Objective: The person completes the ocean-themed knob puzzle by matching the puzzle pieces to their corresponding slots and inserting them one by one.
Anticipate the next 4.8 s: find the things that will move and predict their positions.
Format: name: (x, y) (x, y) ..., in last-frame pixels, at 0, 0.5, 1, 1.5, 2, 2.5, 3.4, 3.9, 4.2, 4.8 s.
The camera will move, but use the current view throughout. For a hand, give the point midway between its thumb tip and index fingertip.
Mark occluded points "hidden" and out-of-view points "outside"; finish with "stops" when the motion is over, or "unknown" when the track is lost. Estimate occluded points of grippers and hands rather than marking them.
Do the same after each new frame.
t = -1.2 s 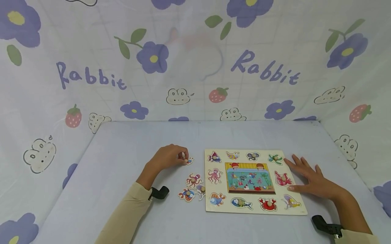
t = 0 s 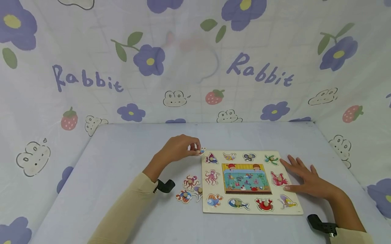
small white, blue and yellow sea creature puzzle piece: (201, 150) (216, 149) (228, 151) (232, 155) stops
left hand: (202, 151) (216, 149) (226, 150) (232, 154) (232, 155) (232, 154) (231, 155) (231, 155) (229, 153) (215, 154)

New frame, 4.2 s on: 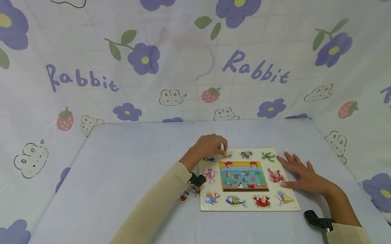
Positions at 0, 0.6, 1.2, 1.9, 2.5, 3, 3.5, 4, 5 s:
left hand: (226, 150) (212, 152) (197, 164) (189, 168) (192, 173) (193, 176) (193, 177) (192, 175) (191, 169)

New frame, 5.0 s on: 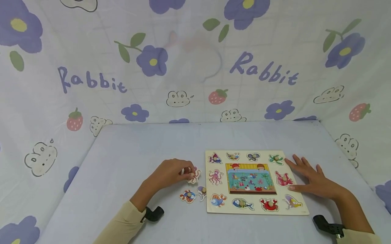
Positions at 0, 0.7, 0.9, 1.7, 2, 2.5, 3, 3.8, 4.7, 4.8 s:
pink octopus puzzle piece: (193, 176) (200, 175) (206, 176) (217, 176) stops
left hand: (198, 170) (205, 170) (210, 170) (219, 171) stops

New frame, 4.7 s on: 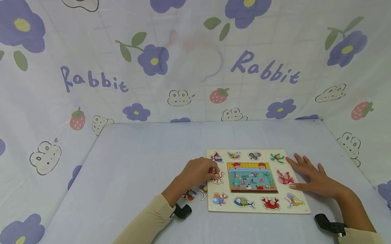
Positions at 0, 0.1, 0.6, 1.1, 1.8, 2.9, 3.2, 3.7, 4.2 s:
left hand: (220, 171) (220, 171) (219, 171) (219, 172) (214, 169) (195, 186) (195, 187) (195, 186) (194, 182)

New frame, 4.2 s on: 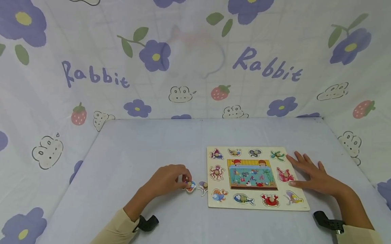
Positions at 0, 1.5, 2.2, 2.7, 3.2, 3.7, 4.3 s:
orange and blue hermit crab puzzle piece: (189, 186) (221, 178) (228, 168) (235, 165) (240, 167) (231, 171) (220, 186)
left hand: (194, 179) (223, 173) (229, 164) (235, 161) (241, 162) (232, 167) (222, 175)

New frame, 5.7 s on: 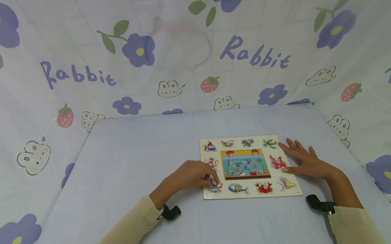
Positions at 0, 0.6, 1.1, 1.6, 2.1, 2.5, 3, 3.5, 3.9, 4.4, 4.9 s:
yellow and purple fish puzzle piece: (198, 181) (198, 181) (198, 181) (198, 181) (198, 181) (198, 181) (198, 181) (195, 180) (191, 175) (191, 175) (195, 176)
left hand: (217, 179) (215, 180) (215, 181) (216, 183) (214, 181) (204, 169) (203, 174) (201, 172) (196, 168) (196, 168) (200, 169)

